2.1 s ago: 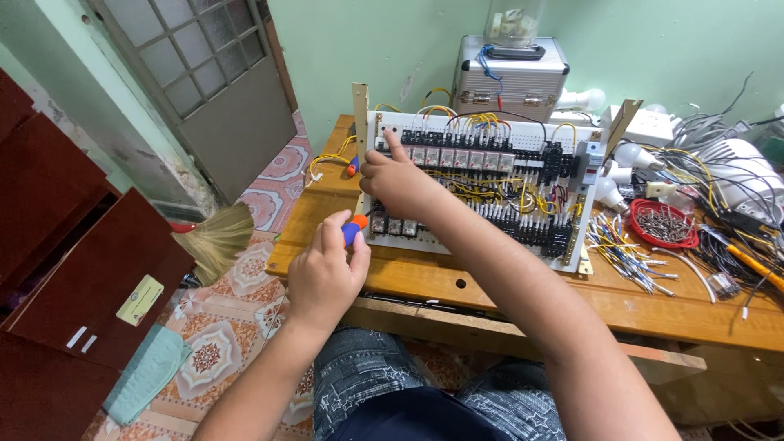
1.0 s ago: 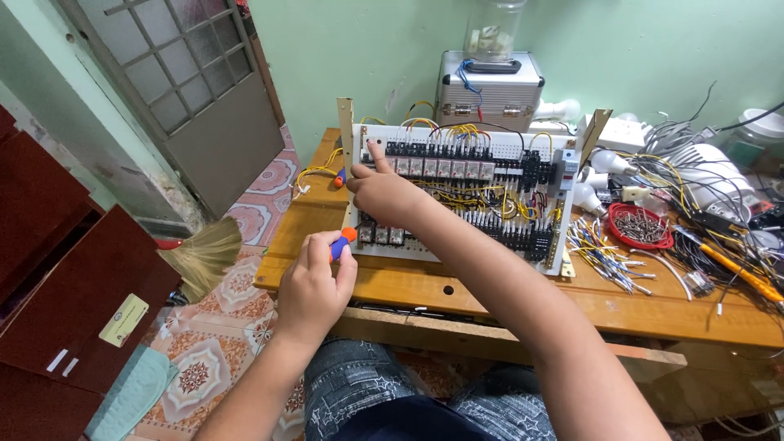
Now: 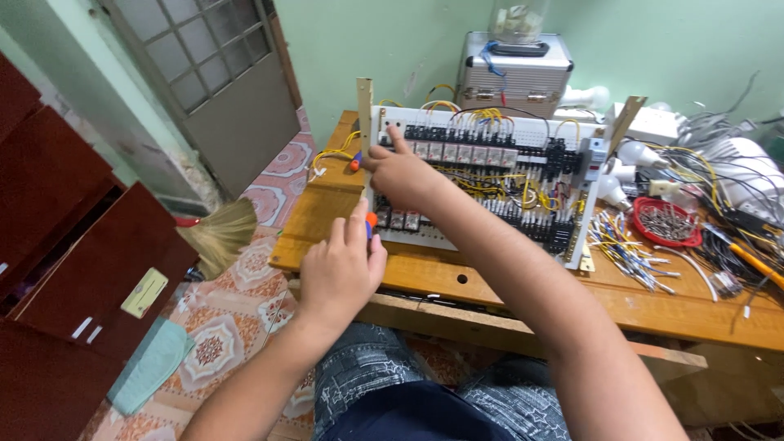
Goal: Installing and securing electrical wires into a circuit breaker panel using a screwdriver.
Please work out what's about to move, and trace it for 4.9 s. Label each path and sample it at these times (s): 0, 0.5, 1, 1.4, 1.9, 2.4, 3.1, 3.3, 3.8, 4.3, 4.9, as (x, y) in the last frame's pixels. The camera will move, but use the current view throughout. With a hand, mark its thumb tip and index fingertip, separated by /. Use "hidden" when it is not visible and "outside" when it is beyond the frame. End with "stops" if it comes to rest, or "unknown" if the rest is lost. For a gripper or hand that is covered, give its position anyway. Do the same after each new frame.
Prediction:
orange and blue screwdriver: (370, 222) (364, 220) (367, 223) (375, 221) (375, 219) (371, 221) (368, 223) (368, 226) (365, 272) (420, 345) (387, 307)
short yellow wire with white ends: hidden hidden hidden hidden hidden hidden (382, 163) (387, 184) (486, 264) (446, 345) (427, 317)
left hand: (376, 234)/(365, 200) (367, 229)/(360, 196) (369, 235)/(361, 219) (379, 240)/(386, 225) (387, 238)/(369, 196) (372, 232)/(365, 196) (370, 232)/(362, 218) (368, 235)/(362, 224) (381, 263)/(382, 258) (448, 341)/(444, 330) (413, 297)/(415, 304)
right hand: (392, 186)/(381, 185) (387, 183)/(380, 185) (392, 180)/(383, 182) (382, 185)/(380, 182) (386, 183)/(381, 180) (390, 193)/(379, 181) (381, 166)/(388, 161) (392, 182)/(396, 180) (480, 257)/(486, 248) (442, 341)/(433, 318) (431, 359)/(428, 354)

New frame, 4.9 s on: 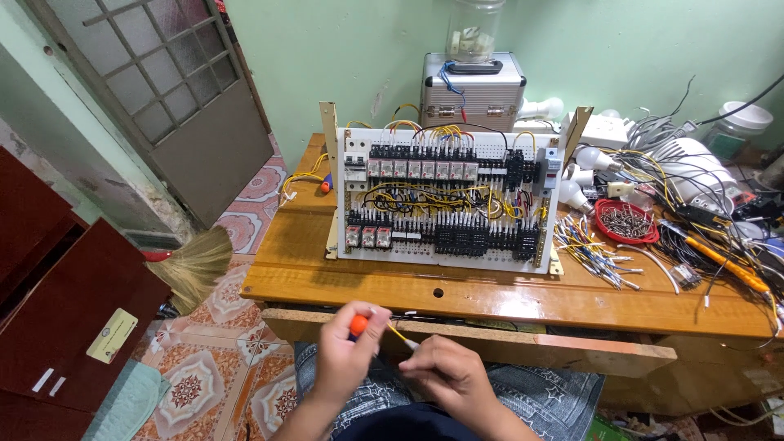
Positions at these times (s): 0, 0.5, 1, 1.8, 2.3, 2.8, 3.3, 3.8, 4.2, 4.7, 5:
orange and blue screwdriver: (359, 327) (377, 361) (376, 367) (356, 333) (323, 245) (327, 239) (335, 241) (344, 240) (345, 237) (353, 242) (341, 239)
short yellow wire with white ends: (399, 334) (402, 342) (403, 353) hidden hidden hidden hidden hidden hidden hidden hidden
left hand: (384, 315)/(387, 322) (407, 349)/(398, 343) (397, 335)/(397, 340) (358, 319)/(364, 288) (326, 262)/(305, 250) (330, 250)/(318, 239) (341, 261)/(332, 248) (356, 251)/(342, 230) (356, 252)/(355, 238) (365, 252)/(355, 224) (347, 247)/(329, 210)
right hand: (406, 376)/(402, 371) (413, 358)/(406, 346) (414, 369)/(410, 363) (604, 241)/(603, 239) (523, 216)/(530, 204) (372, 208)/(363, 213) (365, 204)/(358, 203) stops

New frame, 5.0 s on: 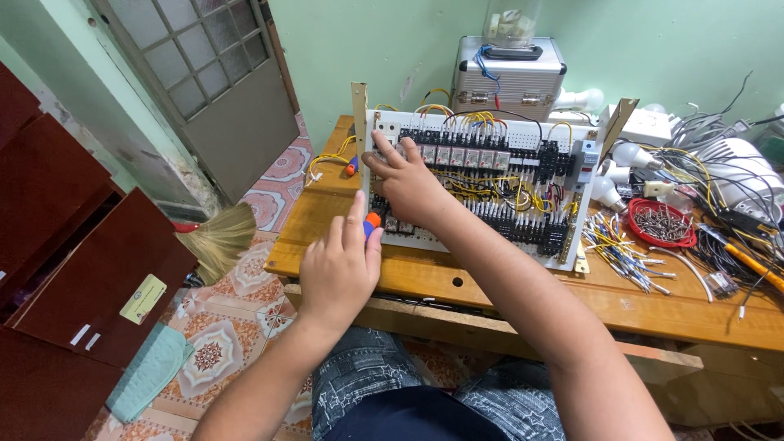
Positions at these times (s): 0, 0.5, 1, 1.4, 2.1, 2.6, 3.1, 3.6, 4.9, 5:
orange and blue screwdriver: (371, 222) (366, 222) (367, 220) (377, 225) (376, 224) (374, 223) (376, 226) (377, 227) (391, 226) (376, 225)
left hand: (377, 229)/(361, 192) (375, 231)/(353, 187) (372, 229)/(363, 221) (387, 243)/(387, 230) (387, 235)/(363, 205) (383, 233)/(366, 214) (386, 233)/(369, 227) (384, 235)/(370, 228) (400, 246)/(390, 202) (393, 252)/(397, 206)
right hand: (394, 191)/(383, 186) (397, 189)/(384, 187) (403, 170)/(387, 170) (401, 199)/(388, 190) (402, 192)/(391, 192) (402, 181)/(395, 182) (404, 183)/(403, 181) (411, 199)/(397, 191) (409, 192)/(401, 197) (407, 194)/(400, 197)

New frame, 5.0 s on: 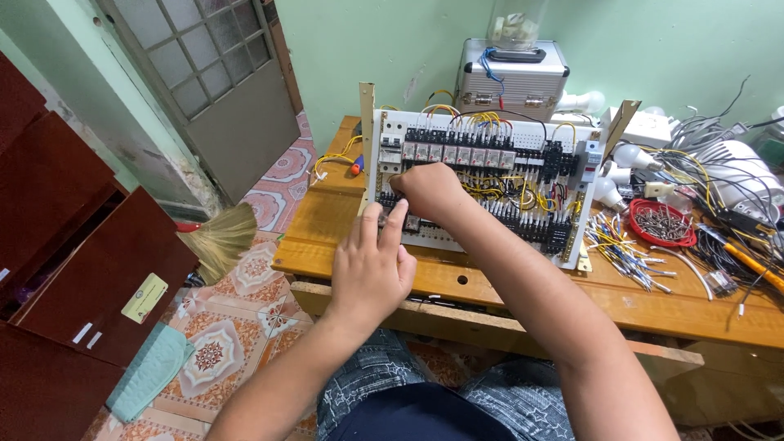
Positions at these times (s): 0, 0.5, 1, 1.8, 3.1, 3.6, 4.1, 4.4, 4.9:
orange and blue screwdriver: (382, 220) (396, 222) (390, 221) (390, 222) (390, 225) (396, 225) (402, 226) (400, 227) (393, 222)
short black wire with white ends: hidden hidden hidden hidden (480, 180) (489, 226) (432, 224) (417, 225) (421, 225)
left hand: (399, 247)/(403, 202) (400, 234)/(391, 200) (399, 232)/(380, 187) (405, 232)/(376, 191) (395, 233)/(390, 211) (399, 237)/(408, 220) (410, 225)/(392, 221) (410, 234)/(397, 208) (405, 230)/(390, 202)
right hand: (412, 192)/(404, 195) (415, 194)/(406, 194) (413, 193)/(404, 192) (412, 193)/(403, 191) (463, 159)/(453, 163) (459, 193)/(447, 199) (421, 203)/(418, 202) (416, 202)/(410, 199) (416, 197)/(406, 192)

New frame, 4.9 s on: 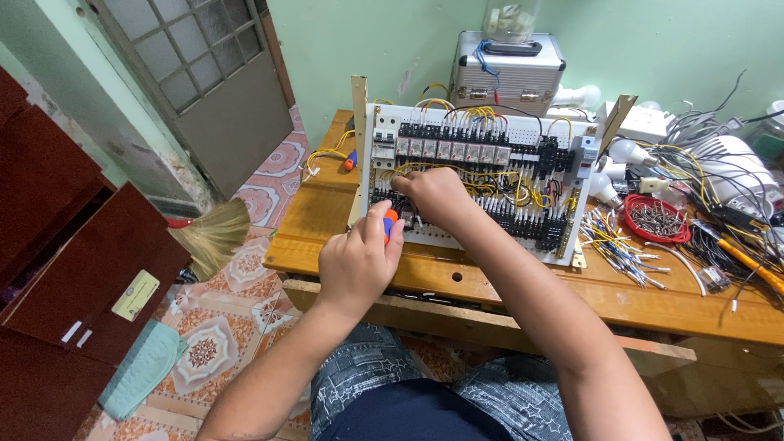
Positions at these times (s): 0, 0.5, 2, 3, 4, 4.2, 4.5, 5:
orange and blue screwdriver: (390, 218) (390, 220) (344, 242) (479, 243) (507, 234) (504, 232) stops
short black wire with white ends: (418, 220) (417, 223) (500, 281) (529, 288) stops
left hand: (402, 225)/(387, 197) (405, 224)/(386, 206) (311, 246)/(315, 243) (485, 274)/(481, 248) (531, 258)/(552, 241) (515, 247)/(541, 236) (514, 248)/(527, 248) (506, 254)/(517, 248)
right hand: (413, 192)/(403, 187) (421, 190)/(403, 188) (483, 268)/(485, 263) (496, 199)/(500, 192) (491, 191)/(496, 191) stops

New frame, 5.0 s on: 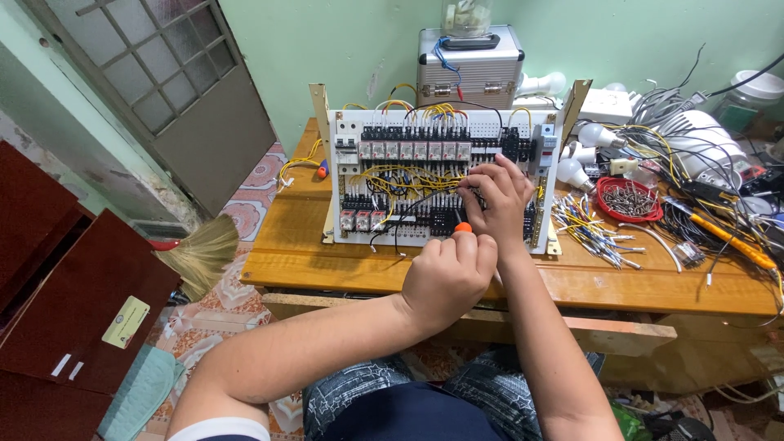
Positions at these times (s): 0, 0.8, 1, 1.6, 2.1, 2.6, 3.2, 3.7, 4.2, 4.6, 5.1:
left hand: (470, 245)/(478, 238) (481, 249)/(483, 226) (498, 256)/(487, 216) (482, 256)/(475, 218) (468, 251)/(475, 203) (478, 246)/(471, 227) (478, 246)/(482, 213) (482, 247)/(486, 199) (486, 255)/(492, 217) (479, 245)/(482, 204) (492, 246)/(481, 197)
right hand: (456, 186)/(460, 186) (458, 187)/(462, 187) (457, 186)/(460, 185) (456, 185)/(458, 183) (463, 214)/(468, 198) (453, 216)/(460, 207) (456, 217)/(457, 209) (454, 215)/(454, 209) (446, 215)/(452, 205) (448, 216)/(457, 198) (449, 220)/(450, 205)

